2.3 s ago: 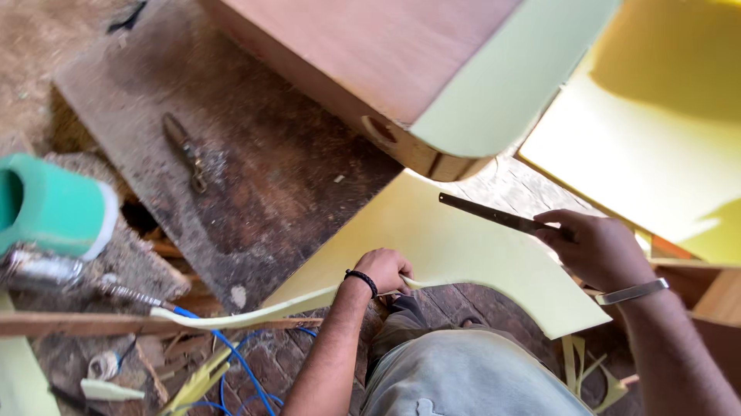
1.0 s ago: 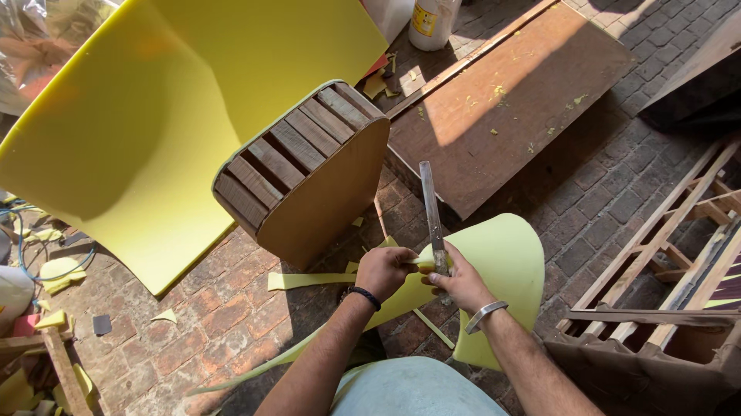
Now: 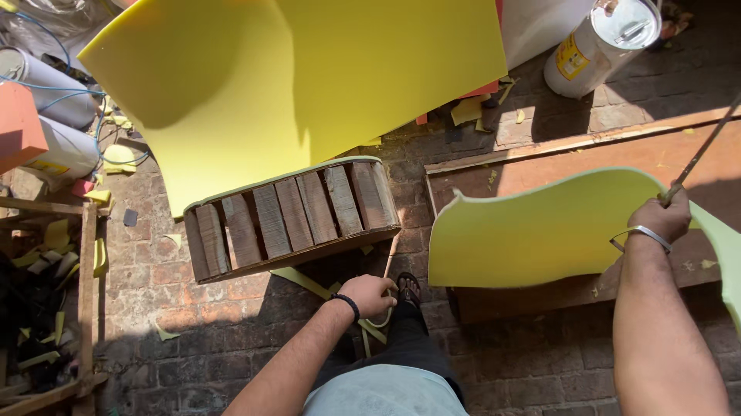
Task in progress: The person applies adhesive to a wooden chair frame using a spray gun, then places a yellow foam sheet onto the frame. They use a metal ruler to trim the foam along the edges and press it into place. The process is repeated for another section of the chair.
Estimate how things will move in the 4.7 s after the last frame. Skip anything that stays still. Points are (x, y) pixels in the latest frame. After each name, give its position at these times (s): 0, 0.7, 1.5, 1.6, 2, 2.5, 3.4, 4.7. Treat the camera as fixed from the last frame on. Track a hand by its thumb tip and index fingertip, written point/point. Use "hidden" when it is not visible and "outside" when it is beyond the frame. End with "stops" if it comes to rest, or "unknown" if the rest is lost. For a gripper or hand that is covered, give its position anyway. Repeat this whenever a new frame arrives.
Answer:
metal ruler blade: (704, 148) (307, 156) (151, 269) (150, 270) (14, 332) outside outside outside
thin pale yellow foam sheet: (544, 231) (454, 253) stops
thin curled foam strip: (377, 321) outside stops
left hand: (393, 302)/(392, 291) (301, 325)/(295, 316) (178, 383)/(181, 371) (183, 386)/(185, 374) outside outside outside outside
right hand: (660, 199)/(677, 175) (336, 212)/(331, 208) (204, 299)/(199, 294) (200, 300)/(197, 296) (86, 342)/(85, 337) outside outside outside

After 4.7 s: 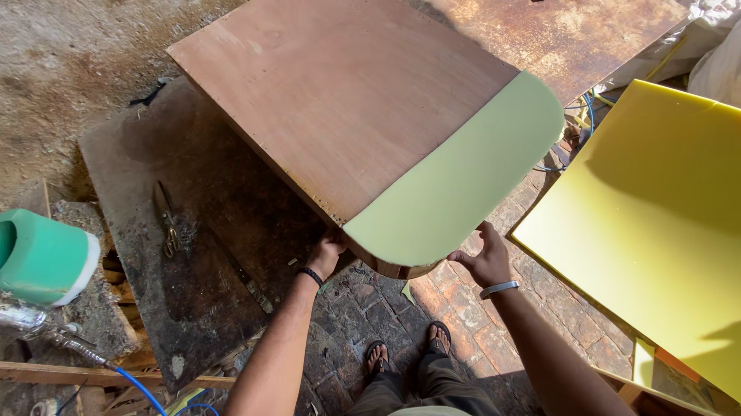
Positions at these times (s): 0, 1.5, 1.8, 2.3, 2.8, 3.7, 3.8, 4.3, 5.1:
wooden chair frame with foam on both faces: (370, 127) outside outside outside outside outside outside outside outside
wooden chair frame with bare plywood face: (660, 399) (660, 399) (660, 399) (660, 399) (660, 399) (660, 399) (660, 399) (660, 399) outside
left hand: (352, 231)/(355, 213) outside outside outside outside outside outside outside outside
right hand: (444, 257)/(470, 221) outside outside outside outside outside outside outside outside

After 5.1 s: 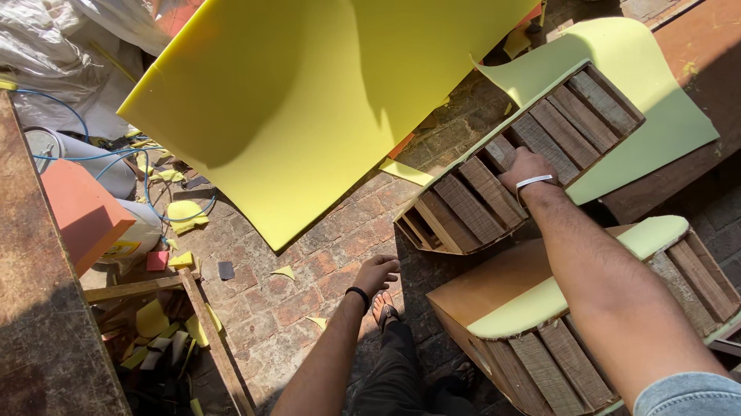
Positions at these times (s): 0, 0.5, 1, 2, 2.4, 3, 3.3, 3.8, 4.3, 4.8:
wooden chair frame with bare plywood face: (521, 159) (463, 167) (345, 156) outside outside outside outside outside stops
left hand: (398, 258)/(400, 257) (364, 201)/(386, 216) (316, 204)/(309, 218) outside outside outside outside outside outside outside
right hand: (500, 180)/(519, 157) (485, 148)/(506, 147) (519, 114)/(520, 103) outside outside (93, 322)/(109, 349) outside outside outside outside

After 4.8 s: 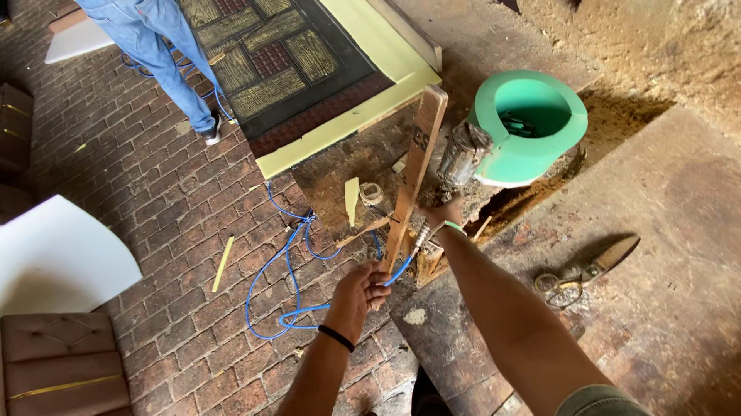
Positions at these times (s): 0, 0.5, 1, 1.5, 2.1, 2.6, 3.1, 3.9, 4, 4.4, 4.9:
metal spray gun: (454, 173) (496, 216) outside hidden hidden hidden hidden hidden hidden hidden hidden
blue air hose: (313, 310) (397, 358) outside outside outside outside outside outside outside outside outside
left hand: (366, 265)/(383, 267) (430, 340)/(428, 308) outside outside outside outside outside outside outside outside outside
right hand: (412, 205)/(458, 192) (456, 249)/(466, 238) outside outside unknown

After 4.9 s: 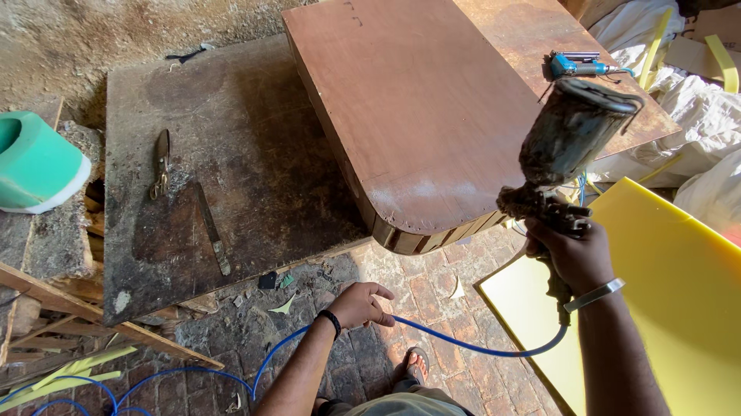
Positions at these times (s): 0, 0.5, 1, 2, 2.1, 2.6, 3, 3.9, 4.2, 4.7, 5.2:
metal spray gun: (556, 173) (432, 197) (123, 195) (43, 228) (35, 223) (4, 234) stops
blue air hose: (399, 320) (290, 324) (153, 353) (107, 336) stops
left hand: (393, 325)/(391, 301) (287, 322)/(290, 308) (165, 310)/(175, 316) (95, 315)/(102, 314) (95, 312)/(102, 311) (151, 309)/(174, 300) outside outside outside outside outside
right hand: (533, 219)/(536, 218) (429, 234)/(429, 227) (124, 237)/(136, 226) (64, 261)/(87, 241) (62, 256)/(89, 232) (77, 315)/(103, 275) outside outside outside outside outside

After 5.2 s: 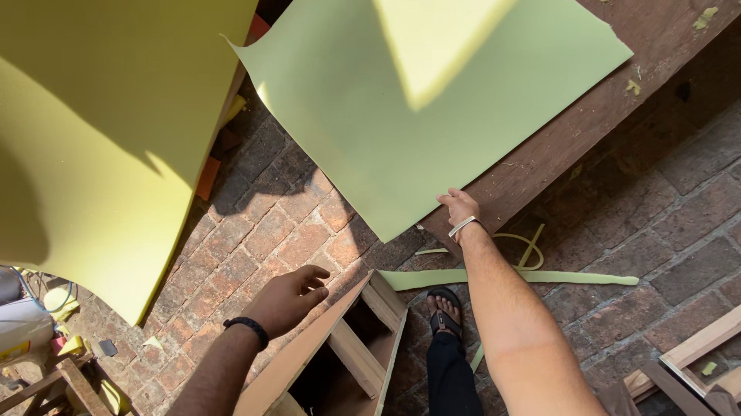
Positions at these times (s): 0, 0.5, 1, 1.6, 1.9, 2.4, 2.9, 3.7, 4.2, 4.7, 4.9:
thin pale yellow foam sheet: (428, 92) (412, 84) (188, 142) outside outside outside outside outside outside outside outside
left hand: (322, 290)/(321, 276) (275, 309)/(275, 296) (41, 364)/outside outside outside outside outside outside outside outside outside
right hand: (432, 189)/(446, 184) (410, 160)/(406, 163) (13, 310)/(49, 292) outside outside outside outside outside outside outside outside

